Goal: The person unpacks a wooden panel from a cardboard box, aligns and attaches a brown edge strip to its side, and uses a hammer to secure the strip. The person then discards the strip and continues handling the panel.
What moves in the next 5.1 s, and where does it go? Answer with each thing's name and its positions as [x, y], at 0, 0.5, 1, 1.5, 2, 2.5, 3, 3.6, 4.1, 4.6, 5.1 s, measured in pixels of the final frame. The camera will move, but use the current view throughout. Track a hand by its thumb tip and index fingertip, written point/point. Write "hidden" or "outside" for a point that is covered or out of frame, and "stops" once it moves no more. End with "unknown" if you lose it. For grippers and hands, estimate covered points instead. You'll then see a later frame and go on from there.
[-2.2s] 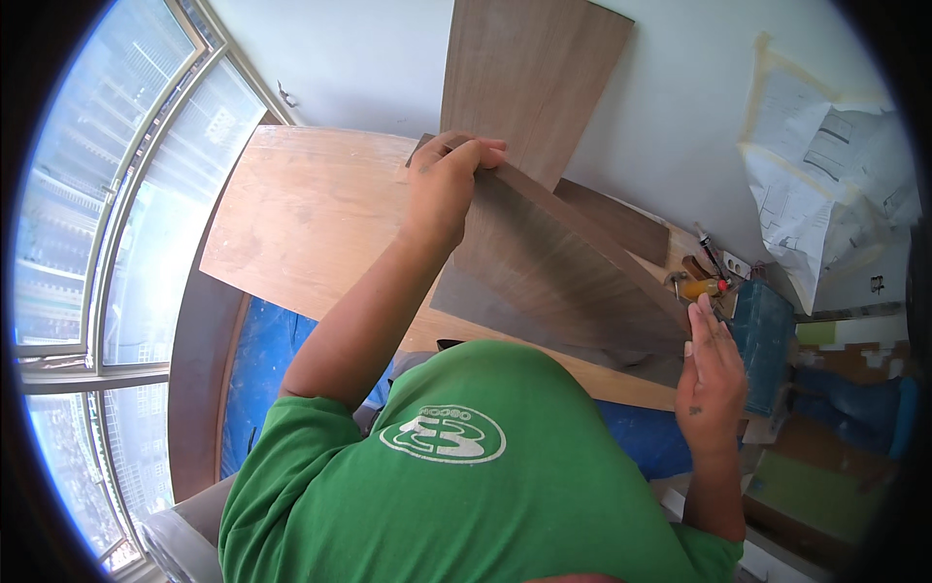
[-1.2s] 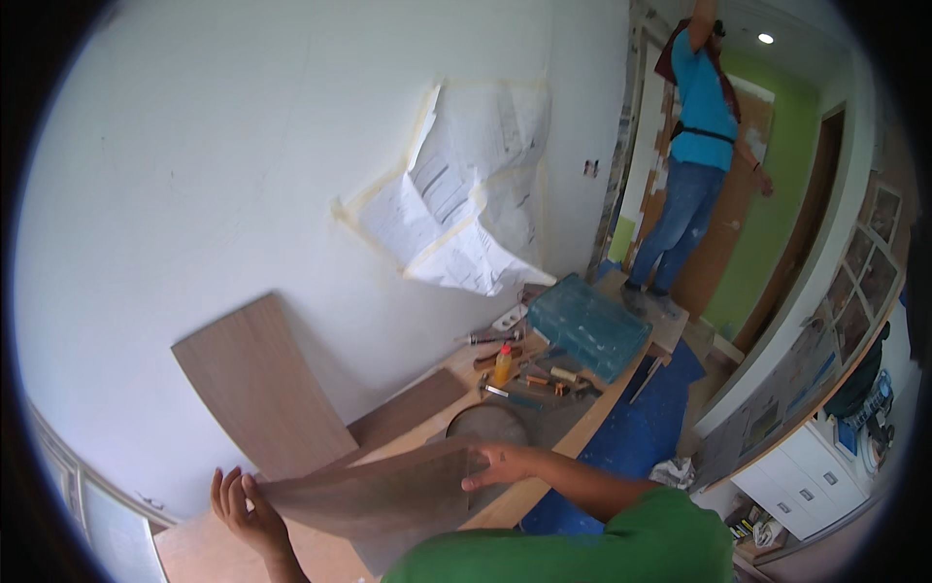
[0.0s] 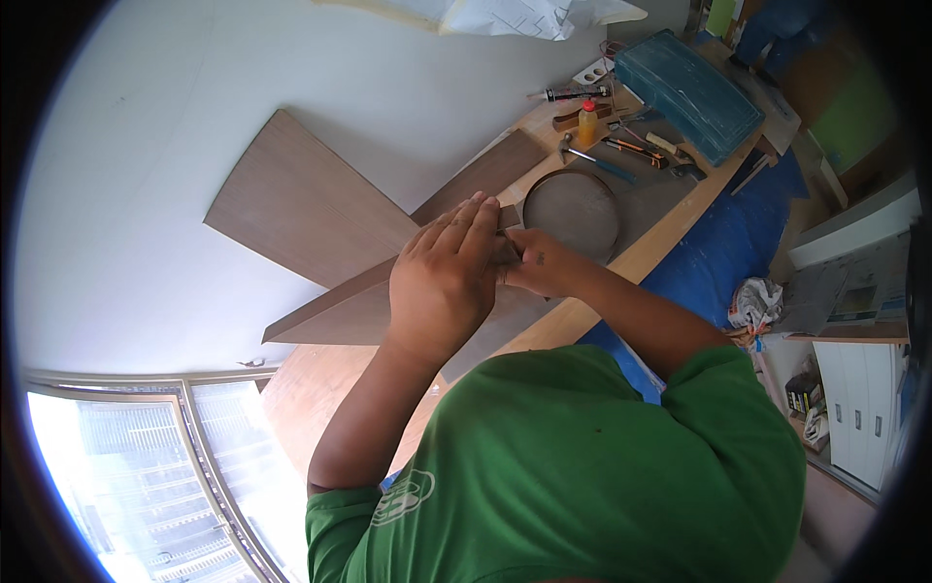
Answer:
white and brown wooden panel: [367, 309] [416, 311] [443, 335] [455, 335] [475, 332] [454, 309] [519, 354] [506, 364] [490, 330] [508, 331] [516, 336]
claw hammer with teal grip: [591, 157] [591, 157] [588, 155] [595, 161] [609, 151] [631, 197] [595, 301] [584, 302] [544, 270] [560, 307] [558, 307]
left hand: [486, 239]/[490, 201] [354, 352]/[329, 305] [404, 340]/[395, 294] [417, 332]/[391, 294] [399, 348]/[387, 325] [333, 356]/[323, 337] [282, 470]/[291, 402] [399, 387]/[420, 381] [418, 370]/[430, 357] [454, 371]/[438, 366] [465, 366]/[452, 373]
right hand: [480, 284]/[481, 264] [492, 308]/[490, 281] [600, 177]/[599, 178] [619, 176]/[621, 168] [632, 170]/[634, 156] [630, 225]/[626, 235] [602, 303]/[576, 302] [586, 324]/[564, 314] [550, 290]/[541, 292] [566, 327]/[572, 317] [563, 329]/[565, 319]

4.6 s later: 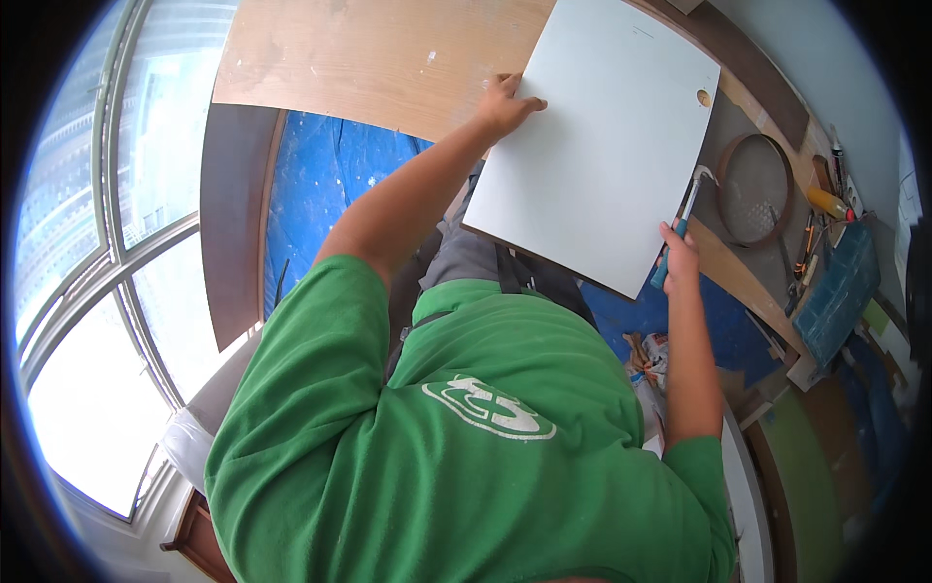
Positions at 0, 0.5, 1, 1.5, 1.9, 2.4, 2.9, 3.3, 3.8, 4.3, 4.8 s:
white and brown wooden panel: [604, 138] [598, 148] [594, 142] [569, 142] stops
claw hammer with teal grip: [686, 214] [679, 208] [716, 270] [602, 341] [583, 324] [620, 289] [609, 282] [563, 261] [511, 241] [476, 226] [500, 225]
left hand: [540, 103]/[524, 77] [551, 112]/[522, 97] [569, 110]/[561, 98] [601, 152]/[626, 129] [597, 148]/[625, 124] [599, 144]/[629, 120] [602, 148]/[632, 123] [602, 154]/[632, 129] [606, 154]/[633, 128] [607, 150]/[634, 124] [606, 144]/[634, 117]
right hand: [662, 225]/[664, 220] [651, 216]/[655, 209] [695, 260]/[692, 260] [602, 331]/[590, 332] [588, 332]/[567, 312] [620, 297]/[596, 281] [607, 285]/[584, 276] [555, 266]/[533, 258] [506, 246]/[487, 240] [474, 232]/[454, 227] [494, 234]/[479, 223]

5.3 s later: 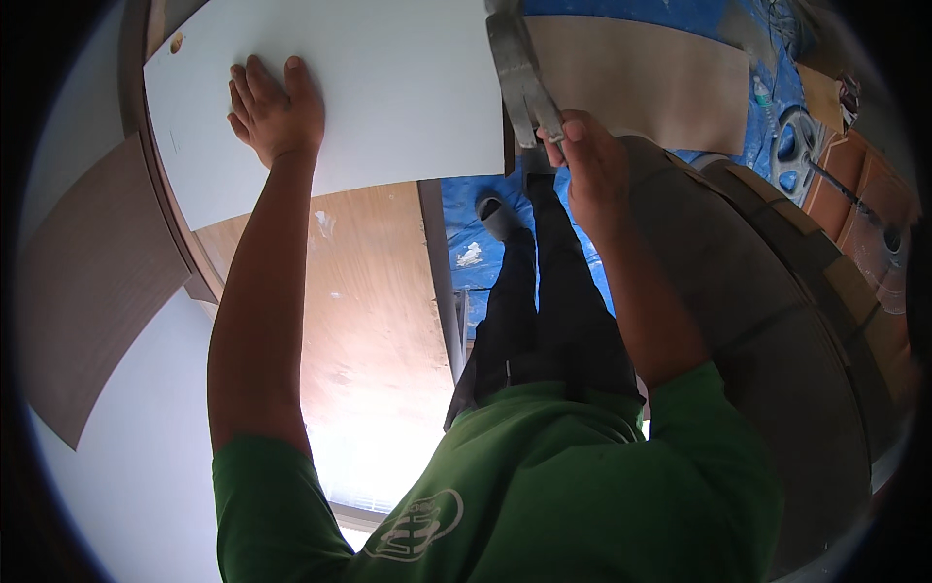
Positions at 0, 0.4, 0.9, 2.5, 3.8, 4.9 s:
claw hammer with teal grip: [532, 102] [597, 92] [495, 167] [471, 68] outside [493, 61]
right hand: [564, 134]/[543, 145] [605, 113]/[577, 135] [529, 142]/[523, 172] [508, 44]/[503, 83] outside [512, 39]/[516, 78]

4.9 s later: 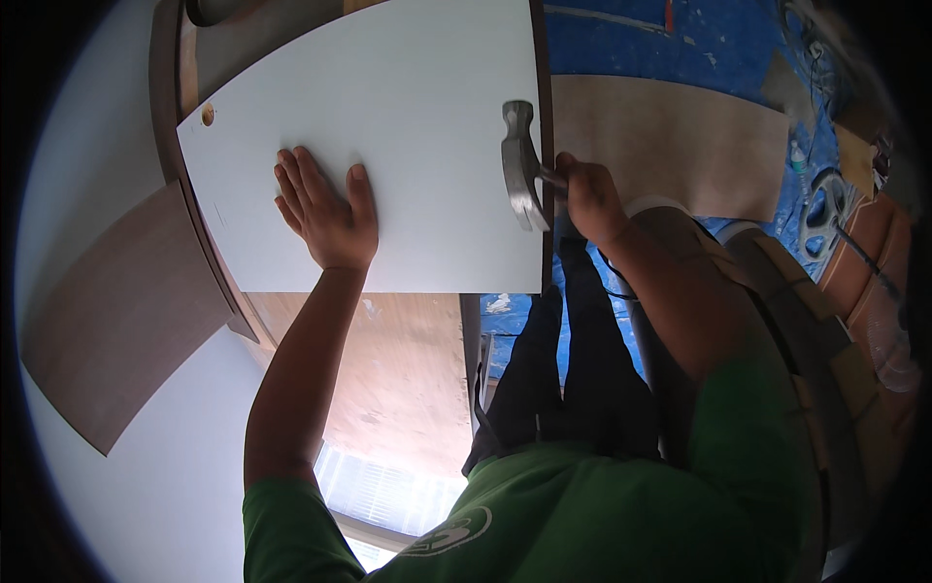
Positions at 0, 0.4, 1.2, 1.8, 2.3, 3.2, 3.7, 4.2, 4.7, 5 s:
claw hammer with teal grip: [540, 172] [542, 282] [637, 53] [625, 50] [630, 76] [534, 39] [539, 226] [544, 196] [538, 297] [555, 301]
right hand: [562, 153]/[560, 189] [556, 257]/[558, 274] [632, 73]/[605, 107] [620, 73]/[597, 110] [650, 74]/[607, 100] [547, 11]/[530, 35] [550, 188]/[549, 208] [555, 165]/[536, 192] [548, 266]/[543, 280] [569, 279]/[563, 291]

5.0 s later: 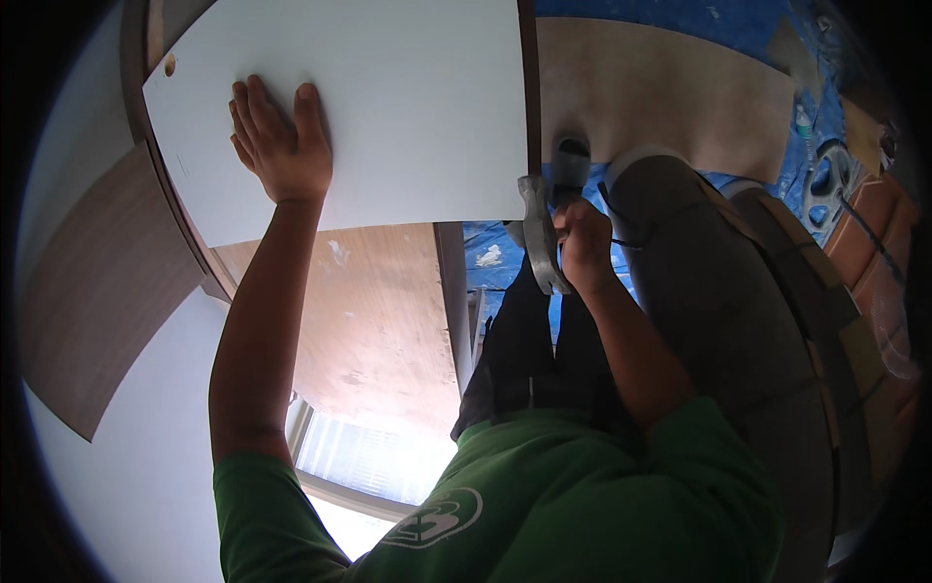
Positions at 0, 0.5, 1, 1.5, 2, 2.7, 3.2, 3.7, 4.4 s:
claw hammer with teal grip: [546, 233] [532, 161] outside outside [544, 122] hidden hidden hidden hidden
left hand: [310, 88]/[250, 80] [311, 89]/[250, 81] [309, 94]/[253, 82] [314, 98]/[254, 85] [323, 96]/[262, 84] [331, 88]/[279, 76] [339, 88]/[285, 75] [337, 85]/[283, 72] [135, 367]/[147, 317]
right hand: [563, 211]/[556, 227] [545, 132]/[543, 160] outside outside [557, 99]/[555, 129] unknown

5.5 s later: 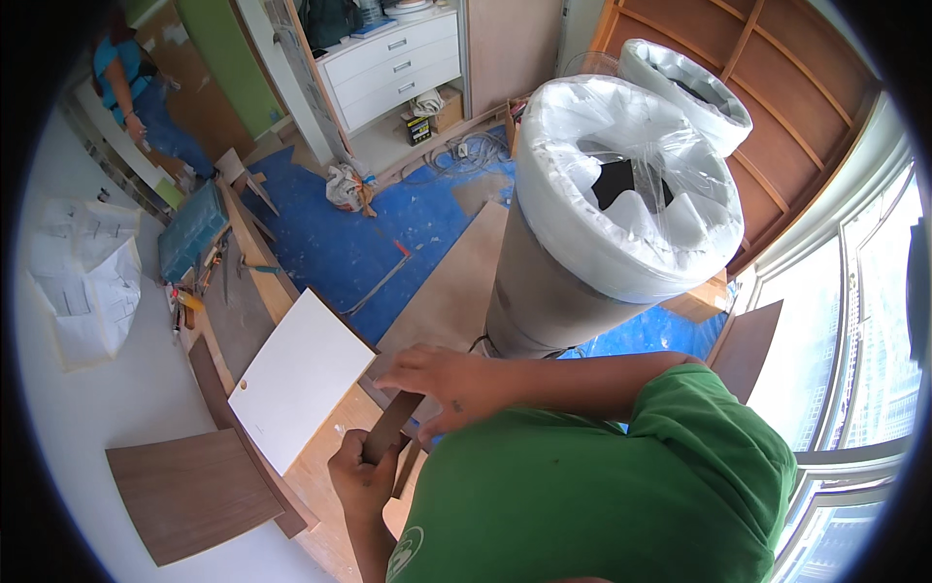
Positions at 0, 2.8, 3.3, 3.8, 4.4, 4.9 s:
coiled brown edge strip: [393, 426] [732, 213] [732, 218] [725, 223] stops
left hand: [391, 441]/[373, 449] [447, 475]/[444, 480] [446, 461]/[443, 467] [455, 489]/[451, 493] [506, 443]/[499, 441] [512, 393]/[504, 389]
right hand: [419, 416]/[408, 394] [747, 198]/[731, 176] [715, 170]/[706, 158] [762, 160]/[771, 171] [646, 399]/[648, 406] [626, 361]/[638, 386]

